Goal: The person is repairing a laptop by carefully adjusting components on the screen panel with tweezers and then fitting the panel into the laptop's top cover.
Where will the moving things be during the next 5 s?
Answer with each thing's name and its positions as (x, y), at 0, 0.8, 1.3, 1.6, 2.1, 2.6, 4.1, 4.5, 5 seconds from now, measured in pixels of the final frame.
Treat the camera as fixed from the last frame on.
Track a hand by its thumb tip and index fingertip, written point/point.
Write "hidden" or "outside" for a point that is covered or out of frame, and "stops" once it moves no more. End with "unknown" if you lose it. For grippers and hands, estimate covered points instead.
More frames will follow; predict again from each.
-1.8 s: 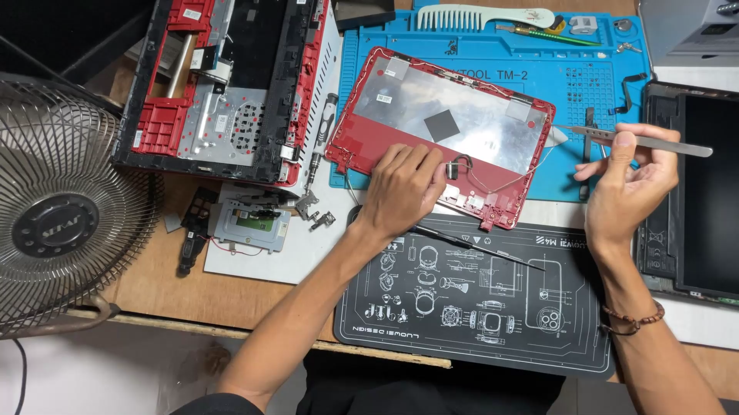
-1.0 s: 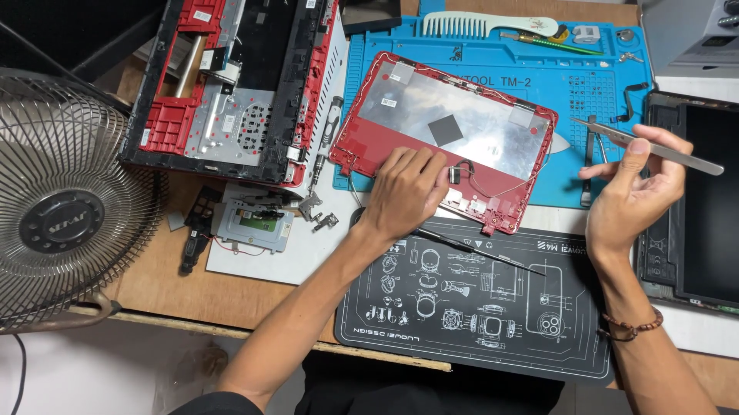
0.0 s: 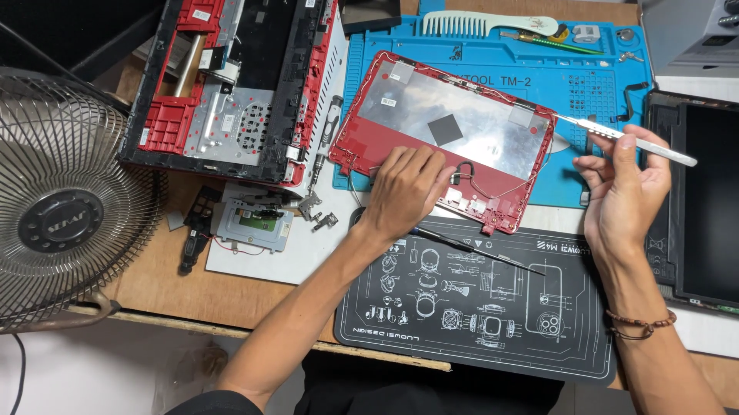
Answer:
metal tweezers: (627, 139) (630, 124) (600, 111) (594, 114) (591, 115) (598, 114) (608, 111) stops
left hand: (454, 169)/(441, 167) (448, 169)/(445, 165) (449, 169)/(445, 165) (449, 169)/(444, 165) (474, 167)/(456, 162) (466, 167)/(457, 163) (457, 166)/(454, 162) stops
right hand: (629, 133)/(628, 131) (610, 119)/(609, 110) (587, 112)/(585, 105) (582, 112)/(582, 105) (581, 113)/(579, 106) (587, 112)/(584, 106) (597, 110)/(592, 105) stops

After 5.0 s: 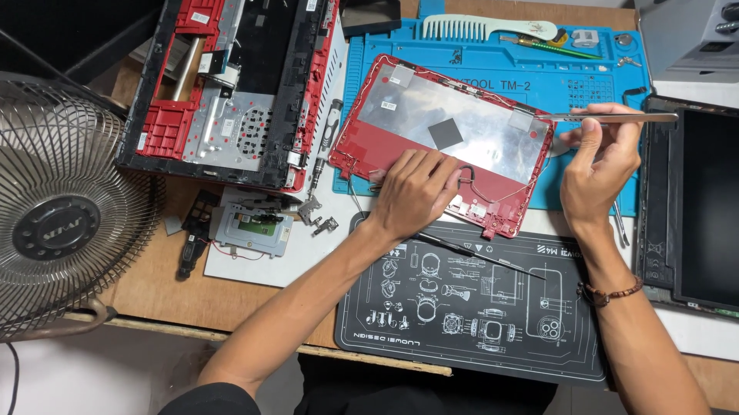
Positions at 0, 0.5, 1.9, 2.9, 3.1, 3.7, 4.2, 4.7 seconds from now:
metal tweezers: (607, 118) (608, 117) (618, 115) (629, 114) (629, 116) (621, 115) (629, 114) (640, 117)
red laptop top cover: (443, 144) (444, 145) (444, 144) (444, 146) (444, 146) (447, 160) stops
right hand: (598, 118)/(593, 113) (598, 117)/(593, 112) (606, 115)/(599, 111) (613, 114)/(610, 110) (612, 116)/(607, 114) (602, 121)/(598, 124) (614, 120)/(608, 117) (630, 119)/(625, 119)

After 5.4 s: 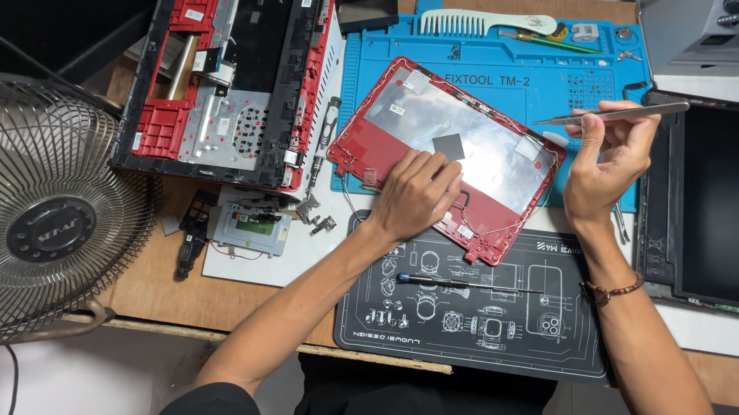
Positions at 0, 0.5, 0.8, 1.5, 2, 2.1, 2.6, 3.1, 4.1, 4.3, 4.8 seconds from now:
metal tweezers: (614, 114) (604, 115) (603, 116) (604, 117) (599, 117) (599, 118) (604, 116) (601, 119) (600, 119) (598, 119) (606, 117)
right hand: (597, 109)/(605, 109) (586, 112)/(590, 113) (587, 112)/(591, 115) (592, 113)/(597, 114) (587, 113)/(592, 115) (588, 113)/(593, 116) (593, 112)/(596, 113) (588, 114)/(593, 115) (587, 115)/(590, 119) (584, 115)/(590, 118) (592, 112)/(596, 118)

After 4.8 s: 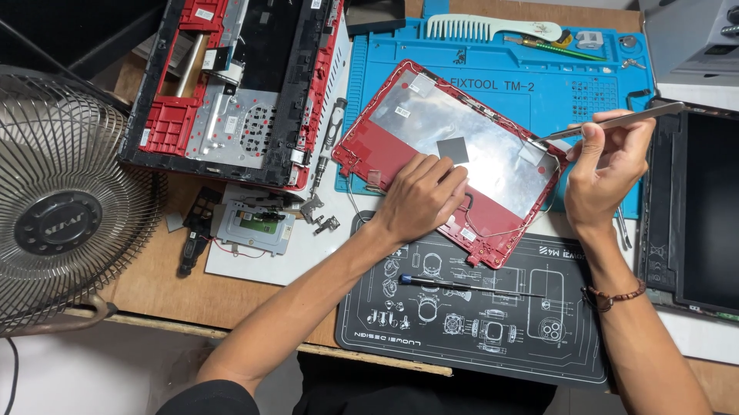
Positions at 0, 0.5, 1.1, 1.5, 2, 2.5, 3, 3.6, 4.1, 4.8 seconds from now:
thin black screwdriver with blue cap: (471, 288) (471, 288) (472, 288) (479, 278) (472, 149) (442, 139) stops
left hand: (465, 181)/(461, 177) (508, 240)/(505, 234) (444, 270)/(450, 275) (460, 284)/(462, 277) (456, 168)/(449, 174) (433, 152)/(432, 150) stops
right hand: (597, 118)/(600, 124) (593, 120)/(597, 123) (596, 119)/(600, 123) (595, 120)/(600, 124) (597, 123)/(597, 125) (592, 129)/(595, 132) (612, 128)/(615, 127) (600, 126)/(605, 127) (599, 126)/(604, 127) (582, 125)/(587, 126)

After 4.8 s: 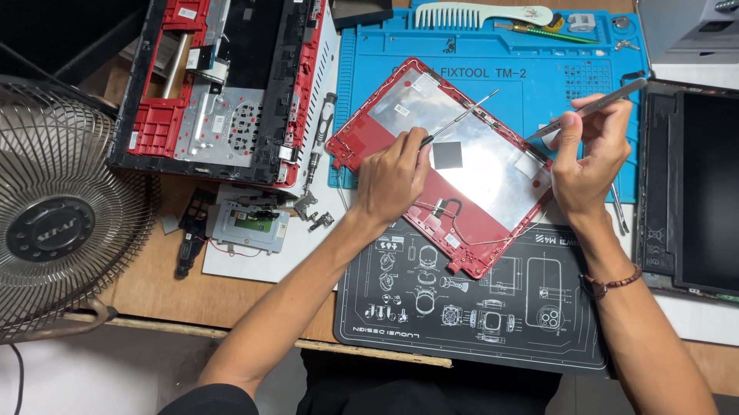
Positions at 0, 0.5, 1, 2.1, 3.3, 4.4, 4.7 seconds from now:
metal tweezers: (587, 111) (593, 112) (602, 110) (588, 119) (566, 123) (565, 127) (575, 125)
right hand: (573, 109)/(578, 110) (573, 111)/(581, 115) (593, 105)/(601, 108) (571, 114)/(582, 116) (547, 119)/(558, 121) (548, 122)/(556, 123) (559, 119)/(570, 122)

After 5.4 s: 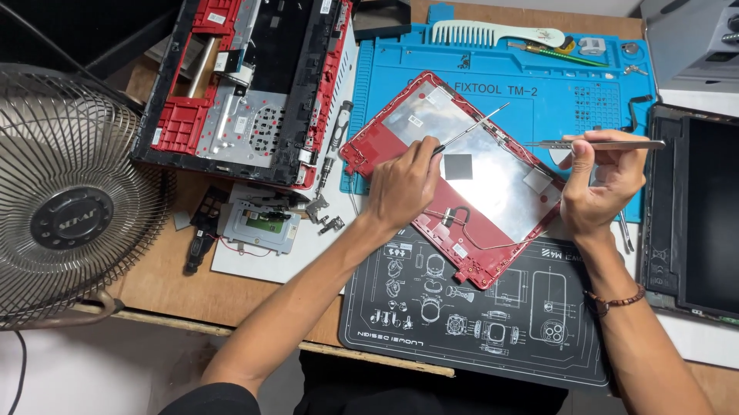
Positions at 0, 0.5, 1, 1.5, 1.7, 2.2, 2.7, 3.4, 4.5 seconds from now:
metal tweezers: (596, 145) (594, 144) (595, 143) (634, 142) (626, 145) (618, 145) (615, 148) (613, 152) (600, 148)
thin black screwdriver with blue cap: (448, 143) (448, 142) (448, 142) (451, 142) (451, 144) (450, 145) (441, 141) (487, 108) (501, 108)
left hand: (437, 155)/(437, 152) (437, 156)/(437, 152) (437, 156)/(438, 154) (438, 155)/(440, 149) (438, 156)/(440, 148) (437, 157)/(434, 153) (430, 154)/(430, 147) (430, 120)/(471, 103) (366, 139)/(376, 122)
right hand: (584, 137)/(591, 137) (580, 137)/(588, 136) (586, 136)/(593, 136) (627, 135)/(635, 133) (619, 138)/(628, 133) (611, 140)/(619, 134) (603, 142)/(611, 139) (602, 146)/(609, 141) (588, 144)/(597, 139)

